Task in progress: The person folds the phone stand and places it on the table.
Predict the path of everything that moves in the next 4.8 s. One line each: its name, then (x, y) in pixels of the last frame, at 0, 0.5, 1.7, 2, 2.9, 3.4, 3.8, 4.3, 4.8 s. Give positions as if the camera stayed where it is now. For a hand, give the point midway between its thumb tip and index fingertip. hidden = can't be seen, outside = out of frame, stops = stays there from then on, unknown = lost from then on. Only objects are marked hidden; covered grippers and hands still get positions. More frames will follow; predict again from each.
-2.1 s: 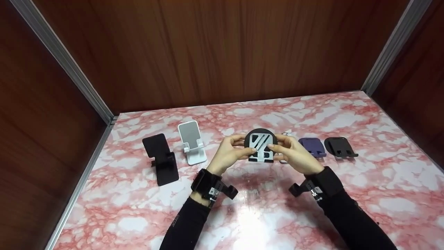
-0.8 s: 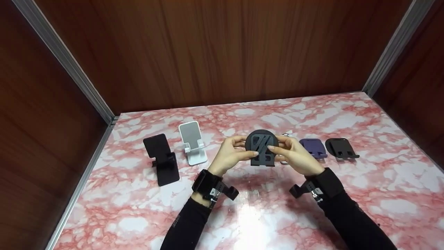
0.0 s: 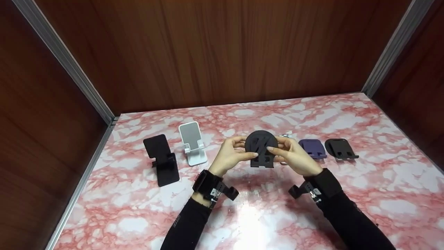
left hand: (259, 145) (257, 135) (225, 151) stops

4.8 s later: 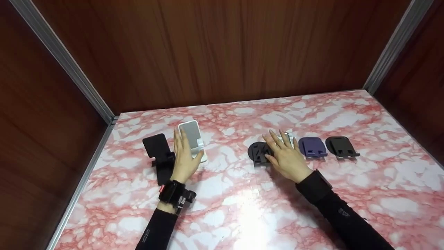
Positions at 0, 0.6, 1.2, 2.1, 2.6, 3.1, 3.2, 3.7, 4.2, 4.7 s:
white folding phone stand: (194, 142) (193, 142) (190, 146) (207, 151) (224, 156) (231, 159) stops
left hand: (196, 137) (193, 139) (188, 140) (204, 142) (219, 145) (226, 148) (227, 149) (229, 148) (227, 142) (230, 145)
right hand: (268, 143) (268, 145) (267, 145) (264, 147) (253, 155) (248, 159) (247, 160) (246, 167) stops

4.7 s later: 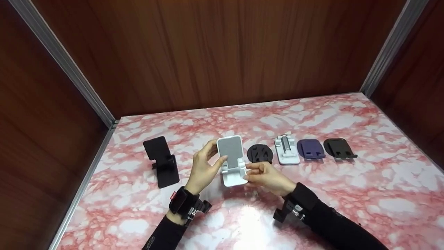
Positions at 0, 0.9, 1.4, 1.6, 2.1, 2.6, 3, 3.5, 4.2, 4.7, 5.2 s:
white folding phone stand: (232, 161) (230, 165) (232, 164) (233, 163) (235, 163) (236, 159) (238, 157) (240, 156) stops
left hand: (229, 146) (227, 150) (229, 155) (229, 158) (229, 160) (239, 163) (228, 143) (233, 152) (234, 154) stops
right hand: (247, 171) (244, 174) (245, 169) (247, 164) (247, 163) (249, 162) (253, 159) stops

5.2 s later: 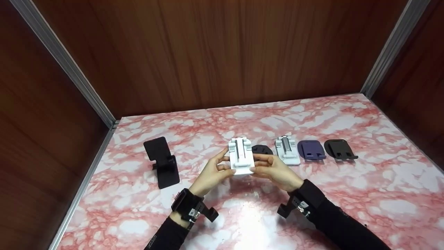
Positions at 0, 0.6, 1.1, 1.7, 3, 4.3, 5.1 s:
white folding phone stand: (241, 156) (240, 153) (233, 153) stops
left hand: (235, 156) (234, 154) (228, 154) (228, 154) (229, 152) (235, 154) (194, 137)
right hand: (254, 161) (256, 155) (265, 149) (267, 153) (267, 155) (264, 149) unknown

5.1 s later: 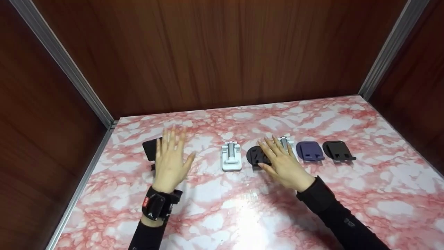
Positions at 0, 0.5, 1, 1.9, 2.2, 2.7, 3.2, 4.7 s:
black rectangular folding phone stand: (150, 151) (150, 151) (150, 151) (161, 163) (161, 162) (163, 162) (178, 159) (225, 164)
left hand: (193, 138) (170, 135) (159, 135) (152, 141) (152, 142) (154, 142) (169, 137) (215, 143)

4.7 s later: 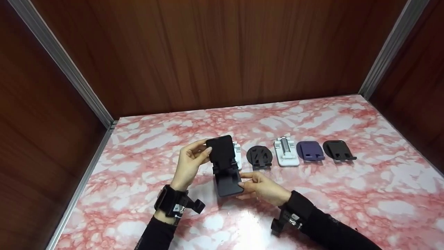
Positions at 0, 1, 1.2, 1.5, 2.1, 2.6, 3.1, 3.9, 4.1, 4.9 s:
black rectangular folding phone stand: (225, 165) (225, 166) (226, 166) (226, 168) (231, 167) (236, 170) (237, 167) (240, 159) stops
left hand: (215, 143) (214, 142) (214, 143) (216, 143) (221, 149) (231, 158) (235, 163) (228, 147) (231, 150) (234, 154)
right hand: (239, 179) (240, 182) (240, 181) (239, 183) (244, 178) (252, 162) stops

